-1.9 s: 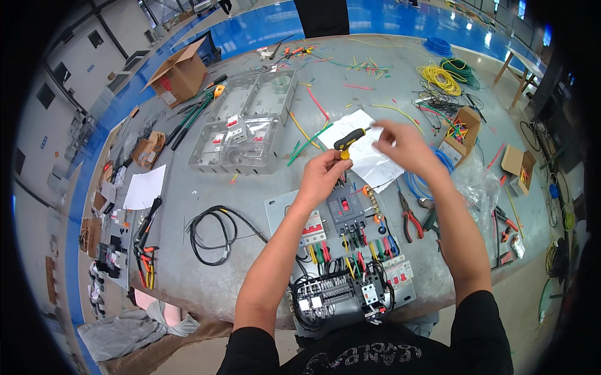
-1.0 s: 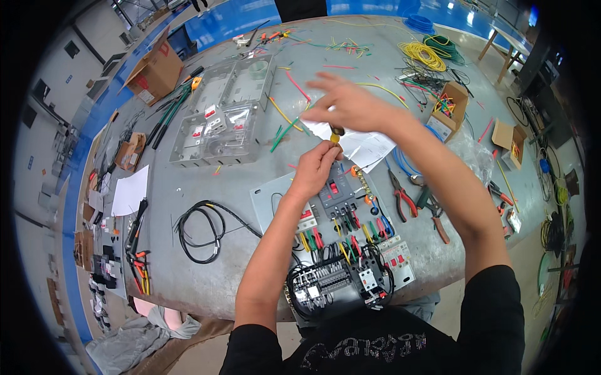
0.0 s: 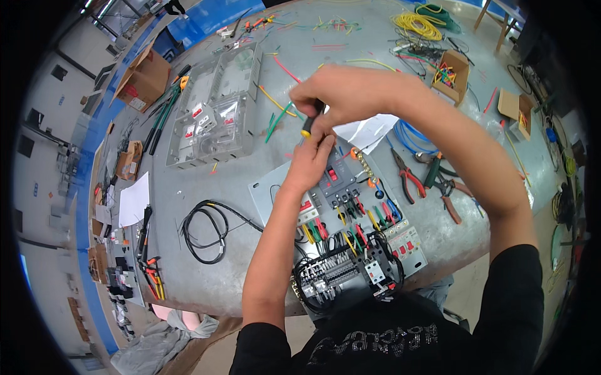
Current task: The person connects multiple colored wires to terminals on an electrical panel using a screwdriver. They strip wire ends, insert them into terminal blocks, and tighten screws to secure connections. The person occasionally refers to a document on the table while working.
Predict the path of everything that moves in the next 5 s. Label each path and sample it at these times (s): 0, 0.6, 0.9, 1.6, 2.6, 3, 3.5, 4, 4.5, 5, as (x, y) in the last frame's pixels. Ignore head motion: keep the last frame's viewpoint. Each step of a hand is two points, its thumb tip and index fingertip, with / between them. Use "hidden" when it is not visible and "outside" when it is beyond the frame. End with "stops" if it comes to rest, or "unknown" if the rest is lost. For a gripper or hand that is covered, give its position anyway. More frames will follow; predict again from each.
black and yellow T-handle hex key: (317, 117) (313, 131) (322, 130) (321, 125) (323, 123) (331, 125) (320, 131) (319, 135) (334, 133) (339, 127)
left hand: (328, 137)/(328, 139) (332, 140)/(317, 140) (331, 143)/(319, 147) (329, 144)/(326, 139) (327, 144)/(324, 141) (331, 144)/(328, 143) (337, 140)/(328, 137) (336, 141)/(332, 142) (346, 146)/(339, 142) (324, 133)/(320, 142)
right hand: (316, 133)/(327, 117) (320, 134)/(329, 128) (301, 119)/(302, 109) (303, 117)/(320, 104) (298, 109)/(295, 116) (303, 96)/(296, 88) (312, 118)/(306, 98) (312, 137)/(320, 123) (321, 121)/(334, 116) (326, 129)/(329, 108)

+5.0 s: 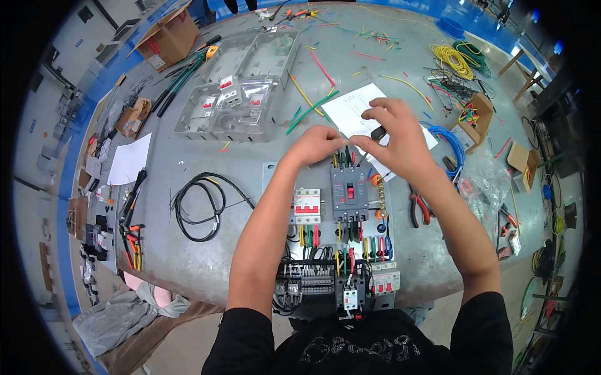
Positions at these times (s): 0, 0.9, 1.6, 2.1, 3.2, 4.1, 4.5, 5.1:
black and yellow T-handle hex key: (374, 140) (387, 119) (396, 115) (394, 114) (369, 90) (342, 106) (339, 114) (363, 141)
small metal terminal bolt: hidden hidden (324, 142) (327, 144) (340, 153) (343, 163) (345, 173) hidden
left hand: (347, 140)/(341, 147) (322, 156)/(322, 148) (324, 136)/(331, 134) (327, 138)/(333, 135) (343, 147)/(343, 142) (337, 157)/(344, 152) (340, 159)/(343, 157) (345, 162)/(350, 163)
right hand: (362, 138)/(370, 119) (378, 106)/(383, 103) (392, 100)/(394, 100) (391, 101)/(395, 101) (357, 81)/(372, 63) (336, 96)/(328, 86) (335, 117)/(321, 94) (360, 155)/(351, 128)

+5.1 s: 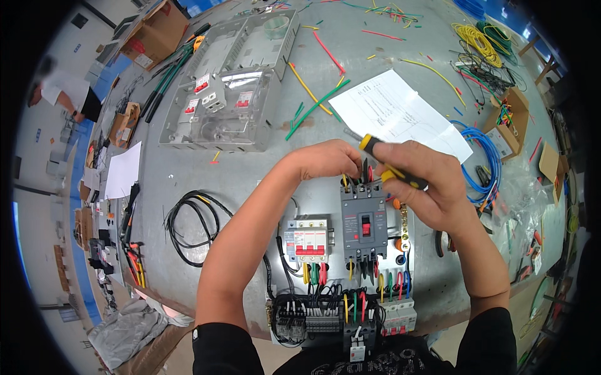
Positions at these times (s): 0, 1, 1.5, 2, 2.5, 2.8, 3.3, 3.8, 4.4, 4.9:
black and yellow T-handle hex key: (387, 174) (371, 141) (361, 163) (392, 161) (385, 139) (372, 138) (376, 184) (367, 179) (365, 167) (363, 166)
left hand: (359, 177)/(366, 176) (356, 175)/(359, 175) (356, 170)/(362, 170) (356, 176)/(360, 176) (356, 176)/(357, 178) (357, 176)/(359, 176) (354, 163)/(356, 166) (360, 166)/(360, 162) (364, 178)/(369, 172) (363, 180)/(374, 175)
right hand: (383, 192)/(370, 156) (383, 149)/(349, 105) (394, 179)/(347, 145) (390, 177)/(406, 153) (379, 134)/(396, 131) (363, 130)/(382, 130) (374, 197)/(384, 184) (372, 173)/(368, 187) (364, 171)/(347, 130) (377, 163)/(376, 131)

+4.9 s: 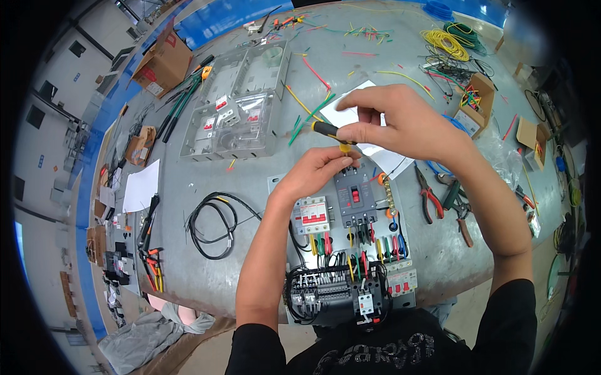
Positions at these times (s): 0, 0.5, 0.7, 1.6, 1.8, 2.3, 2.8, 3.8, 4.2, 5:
black and yellow T-handle hex key: (345, 146) (347, 147) (351, 153) (355, 137) (358, 149) (354, 147) (360, 148) (349, 146) (352, 128) (346, 148)
left hand: (349, 161)/(358, 158) (350, 157)/(354, 155) (351, 156)/(355, 153) (352, 158)/(358, 157) (351, 161)/(355, 158) (351, 159)/(355, 159) (340, 155)/(344, 150) (346, 168)/(355, 166) (349, 169)/(349, 171) (349, 167)/(352, 159)
right hand: (348, 134)/(347, 117) (361, 137)/(377, 122) (354, 169)/(365, 152) (351, 149)/(337, 130) (357, 166)/(344, 141) (353, 144)/(348, 122) (363, 157)/(370, 146) (358, 152)/(357, 140) (357, 137)/(362, 123) (353, 158)/(336, 129)

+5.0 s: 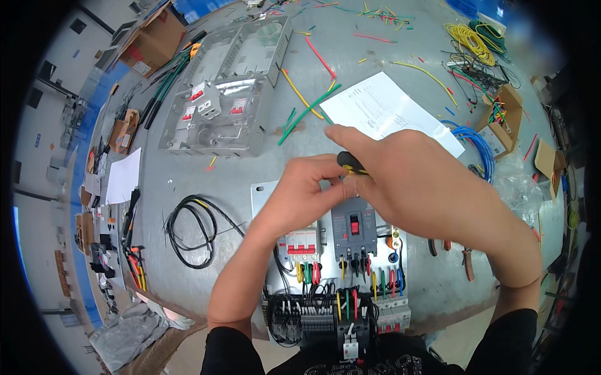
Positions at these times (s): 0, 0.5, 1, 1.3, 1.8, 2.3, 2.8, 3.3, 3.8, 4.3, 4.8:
black and yellow T-handle hex key: (352, 169) (339, 161) (340, 167) (353, 165) (359, 167) (354, 168) (349, 170) (351, 169) (362, 157) (360, 162) (350, 165)
left hand: (352, 190)/(357, 178) (349, 178)/(351, 174) (356, 181)/(358, 170) (358, 180)/(354, 177) (356, 184)/(354, 179) (353, 185)/(352, 180) (356, 184)/(352, 181) (353, 178)/(352, 173) (358, 180)/(349, 178) (337, 162)/(339, 152) (355, 164)/(357, 152)
right hand: (362, 189)/(341, 144) (341, 176)/(347, 150) (323, 230)/(345, 185) (381, 176)/(396, 149) (368, 223)/(378, 198) (311, 244)/(331, 196) (350, 188)/(337, 159) (366, 223)/(378, 197) (364, 175)/(360, 136) (346, 183)/(331, 156) (337, 190)/(336, 150)

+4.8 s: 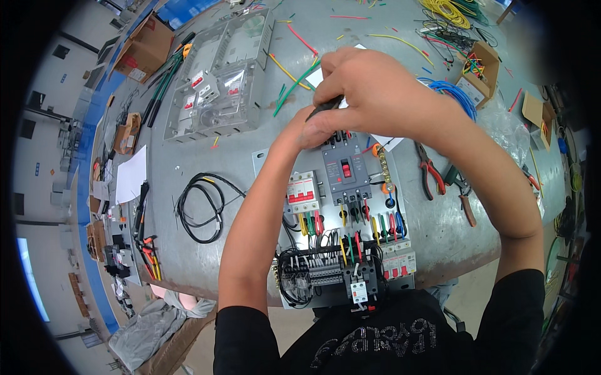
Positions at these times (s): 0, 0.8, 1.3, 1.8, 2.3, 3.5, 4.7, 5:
black and yellow T-handle hex key: (330, 109) (329, 115) (346, 123) (340, 117) (344, 116) (341, 118) (383, 123) (376, 129)
left hand: (343, 123)/(344, 114) (335, 127)/(332, 130) (340, 127)/(335, 128) (344, 125)/(336, 129) (344, 128)/(340, 127) (349, 125)/(347, 123) (335, 118)/(334, 114) (341, 114)/(340, 114)
right hand: (321, 129)/(317, 101) (315, 100)/(359, 100) (339, 98)/(336, 95) (313, 94)/(315, 82) (315, 77)/(310, 73) (330, 107)/(339, 106) (363, 122)/(370, 120) (355, 134)/(364, 132)

